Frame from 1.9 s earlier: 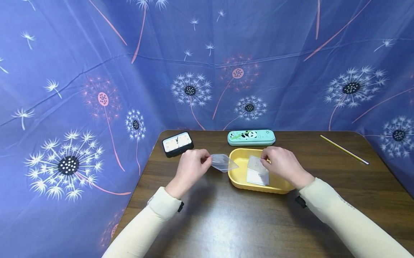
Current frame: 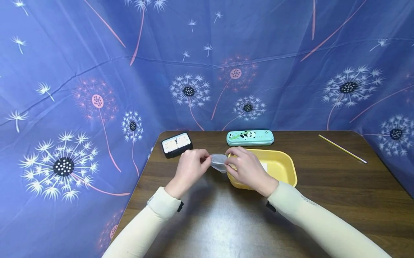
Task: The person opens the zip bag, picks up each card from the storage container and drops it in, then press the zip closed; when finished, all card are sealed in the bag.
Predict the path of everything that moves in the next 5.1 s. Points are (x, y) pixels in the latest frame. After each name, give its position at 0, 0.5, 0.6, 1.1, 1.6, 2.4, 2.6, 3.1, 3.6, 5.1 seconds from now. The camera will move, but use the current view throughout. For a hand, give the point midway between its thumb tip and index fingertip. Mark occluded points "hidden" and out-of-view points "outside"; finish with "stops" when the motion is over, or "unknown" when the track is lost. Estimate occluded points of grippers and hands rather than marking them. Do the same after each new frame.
small white printed card: (264, 167) (264, 167) (264, 167) (264, 167) (264, 167) (264, 167) (264, 167) (253, 171) (256, 171) (259, 166)
right hand: (230, 165) (225, 164) (225, 164) (230, 160) (240, 157) (261, 163) (263, 166) (262, 172) (261, 172) (264, 165)

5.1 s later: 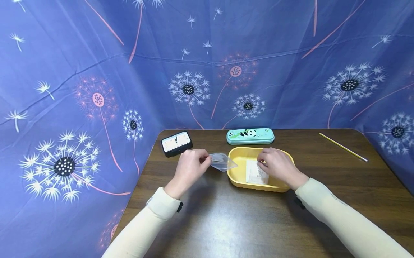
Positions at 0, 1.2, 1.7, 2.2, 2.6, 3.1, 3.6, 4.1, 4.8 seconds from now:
small white printed card: (257, 171) (237, 155) (224, 163) (221, 163) (220, 162) (218, 161) stops
right hand: (264, 164) (253, 155) (242, 163) (238, 166) (239, 168) (230, 166) (222, 163) stops

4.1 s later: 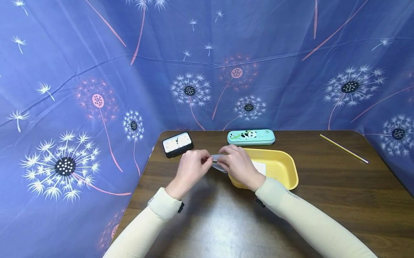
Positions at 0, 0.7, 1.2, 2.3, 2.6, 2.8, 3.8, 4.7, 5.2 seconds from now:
right hand: (222, 164) (222, 163) (232, 163) (261, 160) (264, 167) (266, 173) (268, 167) (270, 166) (273, 167)

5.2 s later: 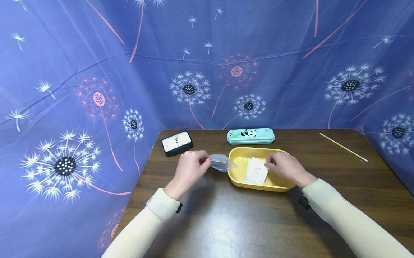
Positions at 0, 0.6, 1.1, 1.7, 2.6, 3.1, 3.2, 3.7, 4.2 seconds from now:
small white printed card: (257, 171) (256, 174) (256, 175) (253, 167) (227, 163) (222, 163) (221, 163) stops
right hand: (272, 166) (269, 171) (268, 171) (266, 163) (245, 167) (237, 170) (235, 169) (228, 168) (227, 166)

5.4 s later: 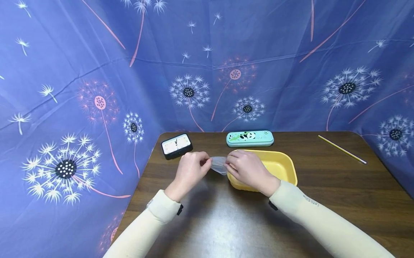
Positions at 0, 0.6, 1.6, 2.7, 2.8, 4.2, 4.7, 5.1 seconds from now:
small white printed card: (255, 173) (255, 173) (255, 173) (257, 172) (256, 172) (237, 160) (230, 153) (216, 147)
right hand: (230, 165) (249, 159) (266, 176) (264, 166) (265, 166) (262, 161) (255, 159) (246, 165)

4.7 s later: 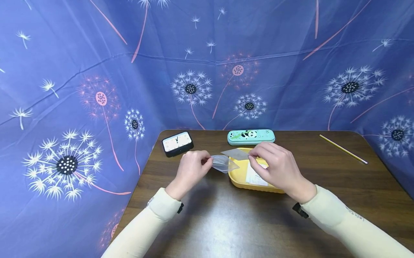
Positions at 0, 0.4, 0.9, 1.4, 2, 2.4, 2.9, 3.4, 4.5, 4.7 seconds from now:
small white printed card: (235, 154) (226, 160) (223, 161) (220, 159) (219, 158) (218, 159) hidden hidden hidden hidden
right hand: (256, 158) (247, 164) (238, 165) (229, 164) (227, 163) (227, 163) (228, 160) (242, 157) (267, 173) (268, 173)

